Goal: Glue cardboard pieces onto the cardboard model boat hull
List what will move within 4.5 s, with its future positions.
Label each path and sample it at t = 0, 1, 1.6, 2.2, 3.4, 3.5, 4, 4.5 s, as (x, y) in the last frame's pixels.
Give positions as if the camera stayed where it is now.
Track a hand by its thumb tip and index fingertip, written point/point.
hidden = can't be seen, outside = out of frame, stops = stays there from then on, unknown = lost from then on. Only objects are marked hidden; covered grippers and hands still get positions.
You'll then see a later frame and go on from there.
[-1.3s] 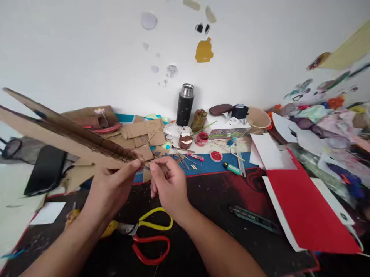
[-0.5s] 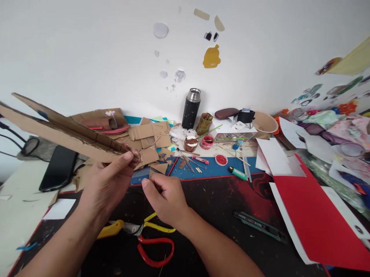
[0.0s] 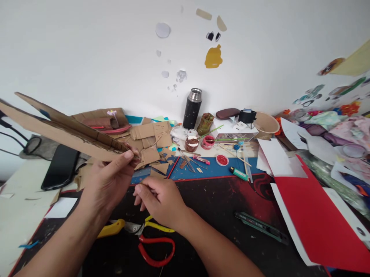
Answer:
cardboard model boat hull: (75, 135) (73, 134) (56, 131) (47, 131) (115, 145) (116, 145) (117, 146) (99, 145)
left hand: (138, 153)/(129, 154) (138, 152)/(128, 156) (131, 149)/(124, 149) (125, 149)/(120, 147) (155, 161)/(153, 162) (156, 160)/(153, 161) (157, 161)/(154, 163) (157, 160)/(153, 157)
right hand: (136, 188)/(137, 200) (129, 201)/(130, 206) (146, 179)/(161, 196) (132, 197)/(131, 189) (153, 170)/(157, 171) (153, 171)/(157, 172) (154, 170)/(159, 172) (153, 167)/(159, 170)

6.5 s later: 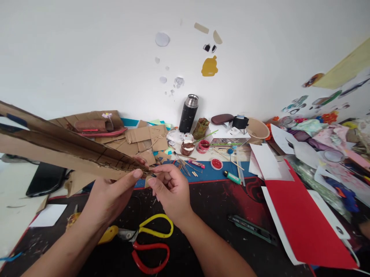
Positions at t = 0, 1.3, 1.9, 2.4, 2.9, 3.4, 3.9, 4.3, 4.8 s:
cardboard model boat hull: (78, 152) (81, 151) (90, 144) (101, 146) (100, 145) (95, 145) (88, 143) (91, 144) (92, 144)
left hand: (143, 168)/(141, 159) (143, 170)/(141, 160) (137, 161)/(138, 158) (142, 162)/(145, 159) (142, 162)/(144, 159) (144, 162)/(143, 158) (125, 148)/(127, 152) (127, 151)/(127, 152) (130, 152)/(130, 153)
right hand: (145, 178)/(152, 173) (150, 177)/(153, 176) (156, 169)/(155, 172) (154, 170)/(155, 174) (152, 170)/(154, 175) (154, 168)/(155, 174) (147, 173)/(159, 181) (137, 180)/(149, 184) (142, 180)/(147, 186)

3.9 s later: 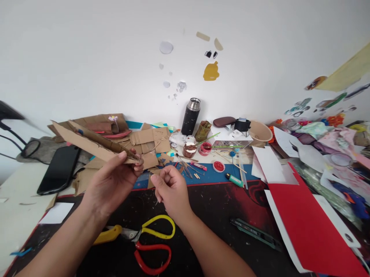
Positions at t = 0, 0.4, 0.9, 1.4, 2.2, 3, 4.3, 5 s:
cardboard model boat hull: (97, 144) (99, 145) (100, 145) (102, 144) (107, 146) (115, 149) (96, 217) (147, 220)
left hand: (130, 149)/(132, 153) (132, 152)/(132, 153) (134, 153)/(135, 154) (135, 154)/(135, 155) (140, 156)/(142, 158) (152, 164)/(152, 162) (161, 177)/(153, 165) (157, 180)/(157, 152)
right hand: (150, 174)/(161, 182) (141, 180)/(152, 185) (146, 179)/(150, 186) (157, 169)/(155, 185) (147, 178)/(155, 180) (154, 171)/(160, 175) (164, 166)/(159, 176) (165, 164)/(164, 174)

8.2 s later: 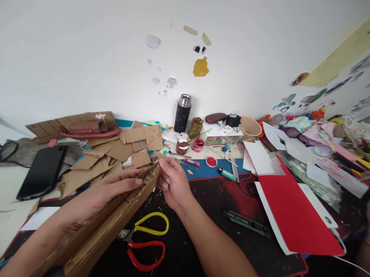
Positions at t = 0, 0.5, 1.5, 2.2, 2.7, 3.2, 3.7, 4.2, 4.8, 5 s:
cardboard model boat hull: (107, 225) (102, 224) (98, 207) (110, 149) (102, 146) (94, 143) (101, 140) (101, 139) (107, 140) (113, 141)
right hand: (160, 158)/(158, 164) (160, 159)/(159, 166) (164, 155)/(166, 164) (169, 153)/(173, 164) (157, 159)/(159, 164) (137, 177)/(142, 171) (143, 173)/(140, 175) (145, 173)/(144, 176) (142, 177)/(139, 177) (143, 178)/(141, 178)

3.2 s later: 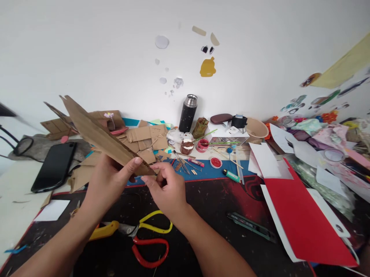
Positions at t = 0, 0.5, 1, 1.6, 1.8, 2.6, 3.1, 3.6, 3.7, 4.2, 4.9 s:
cardboard model boat hull: (104, 140) (110, 138) (110, 137) (116, 138) (121, 139) (98, 136) (123, 159) (146, 172) (147, 175) (131, 201) (135, 200)
left hand: (142, 156)/(133, 158) (144, 157)/(131, 158) (143, 157)/(128, 152) (145, 160)/(130, 154) (146, 162)/(132, 154) (122, 144)/(117, 148) (120, 153)/(128, 152) (148, 171)/(149, 162) (149, 175)/(151, 164) (142, 165)/(143, 162) (140, 168)/(138, 165)
right hand: (143, 175)/(148, 169) (149, 171)/(146, 173) (151, 172)/(150, 174) (148, 175)/(145, 176) (149, 176)/(146, 176) (145, 180)/(149, 188) (140, 180)/(140, 181) (164, 158)/(158, 157) (159, 160)/(157, 159) (133, 185)/(137, 183) (135, 181)/(142, 184)

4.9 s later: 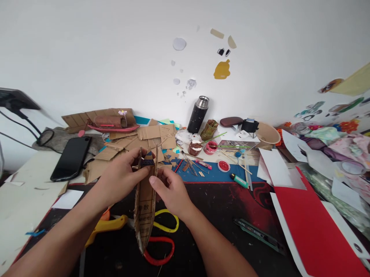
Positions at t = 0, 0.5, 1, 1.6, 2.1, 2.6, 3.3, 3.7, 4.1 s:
cardboard model boat hull: (146, 197) (153, 193) (150, 191) (151, 191) (148, 194) (145, 202) (150, 200) stops
left hand: (152, 165)/(150, 163) (152, 167)/(151, 164) (149, 165)/(149, 160) (152, 165)/(150, 161) (150, 166)/(150, 162) (154, 169)/(154, 164) (155, 169)/(158, 159) (156, 170)/(157, 166) (155, 172)/(158, 168)
right hand: (147, 178)/(152, 181) (155, 173)/(158, 181) (152, 176)/(153, 175) (156, 176)/(159, 181) (152, 177)/(154, 170) (159, 170)/(163, 163) (162, 168)/(163, 165) (162, 169)/(166, 167) (163, 169)/(164, 170)

